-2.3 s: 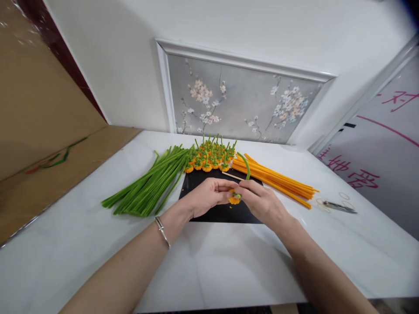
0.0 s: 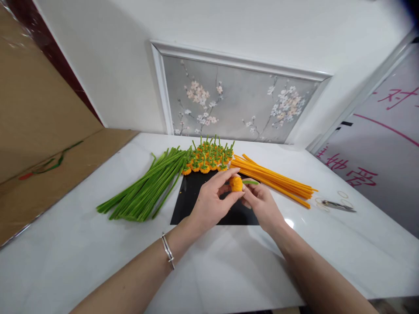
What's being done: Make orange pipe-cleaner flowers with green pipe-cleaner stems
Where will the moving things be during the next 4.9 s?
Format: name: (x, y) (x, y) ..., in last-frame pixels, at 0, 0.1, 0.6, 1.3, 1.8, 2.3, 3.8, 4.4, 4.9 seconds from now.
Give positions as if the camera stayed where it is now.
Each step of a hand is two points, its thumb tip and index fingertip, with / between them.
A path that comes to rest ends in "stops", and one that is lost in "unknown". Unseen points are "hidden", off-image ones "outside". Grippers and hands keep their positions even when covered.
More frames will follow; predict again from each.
left hand: (241, 192)/(240, 170) (240, 192)/(238, 167) (241, 195)/(239, 171) (237, 184)/(239, 178) (236, 193)/(241, 180) (233, 195)/(246, 184) (236, 184)/(235, 180) (234, 181)/(233, 178) (235, 185)/(236, 175)
right hand: (238, 185)/(237, 190) (241, 182)/(240, 197) (241, 188)/(240, 187) (240, 188)/(238, 186) (239, 186)/(241, 184) (238, 186)/(238, 184) (241, 182)/(238, 180) (240, 182)/(236, 177) (238, 186)/(236, 176)

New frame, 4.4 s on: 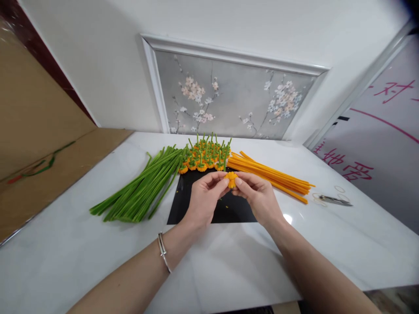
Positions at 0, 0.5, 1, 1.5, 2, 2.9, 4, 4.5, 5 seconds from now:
left hand: (231, 179)/(229, 176) (232, 183)/(233, 173) (231, 188)/(234, 176) (231, 188)/(236, 177) (229, 188)/(235, 175) (233, 189)/(228, 174) (236, 189)/(236, 174) (236, 189)/(232, 169) (232, 185)/(231, 178)

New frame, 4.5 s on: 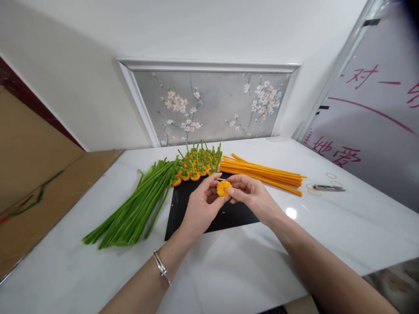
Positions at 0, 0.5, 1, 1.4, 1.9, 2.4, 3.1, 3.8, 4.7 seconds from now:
orange pipe-cleaner flower with green stem: (224, 188) (226, 186) (226, 189) (225, 189) (225, 187) (218, 182) (219, 191) (221, 192) (225, 198)
left hand: (228, 196)/(222, 176) (224, 192)/(222, 185) (224, 190)/(226, 188) (224, 190)/(225, 187) (224, 188)/(224, 185) (212, 182)/(213, 177) (222, 186)/(223, 183) (222, 187)/(221, 186) (226, 194)/(226, 194)
right hand: (226, 189)/(227, 182) (227, 191)/(225, 184) (227, 189)/(225, 186) (225, 191)/(224, 187) (226, 189)/(223, 184) (230, 187)/(224, 178) (229, 189)/(225, 191) (232, 187)/(224, 187) (233, 187)/(228, 188)

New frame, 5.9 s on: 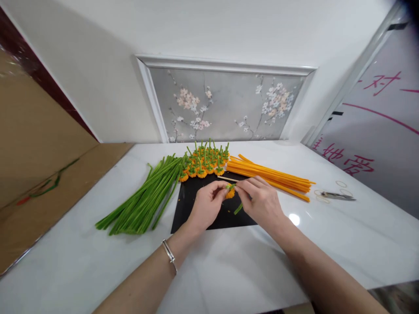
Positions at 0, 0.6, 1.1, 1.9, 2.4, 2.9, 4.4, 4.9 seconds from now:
left hand: (229, 190)/(233, 188) (228, 188)/(233, 188) (228, 190)/(236, 190) (232, 196)/(235, 190) (235, 197)/(238, 191) (233, 194)/(235, 194) (228, 193)/(236, 191) (233, 196)/(240, 196)
right hand: (238, 187)/(235, 190) (239, 188)/(234, 190) (235, 190)/(229, 193) (233, 188)/(234, 191) (233, 189)/(238, 195) (233, 194)/(236, 197) (240, 184)/(244, 197) (243, 193)/(236, 197)

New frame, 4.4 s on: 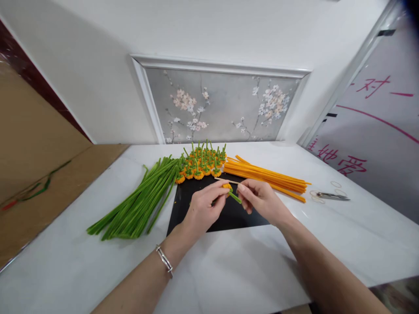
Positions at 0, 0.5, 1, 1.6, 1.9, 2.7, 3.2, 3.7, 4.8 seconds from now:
orange pipe-cleaner flower with green stem: (227, 189) (232, 196) (232, 194) (235, 197) (234, 197) (231, 188) (227, 186) (228, 188) (230, 194)
left hand: (225, 195)/(234, 193) (231, 198)/(238, 198) (232, 194)/(233, 189) (233, 197)/(235, 197) (234, 198)/(234, 195) (234, 191)/(230, 181) (225, 187)/(227, 183) (225, 189)/(228, 185) (232, 192)/(233, 191)
right hand: (237, 186)/(241, 199) (240, 195)/(233, 199) (242, 186)/(237, 191) (242, 191)/(237, 197) (242, 190)/(234, 191) (242, 183)/(241, 184) (235, 194)/(234, 184) (235, 194)/(231, 196) (234, 193)/(233, 197)

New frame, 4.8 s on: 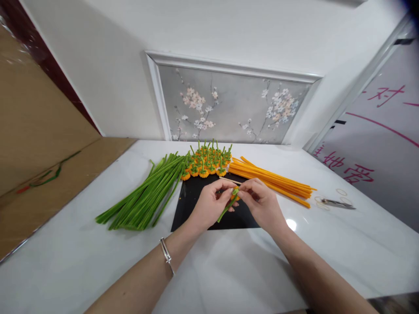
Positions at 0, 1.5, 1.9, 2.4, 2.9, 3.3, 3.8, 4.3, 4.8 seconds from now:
right hand: (240, 192)/(239, 196) (237, 193)/(240, 202) (236, 195)/(238, 203) (248, 200)/(242, 206) (243, 190)/(242, 195) (245, 193)/(243, 198) (247, 187)/(241, 190) (244, 193)/(240, 195) (246, 189)/(241, 191)

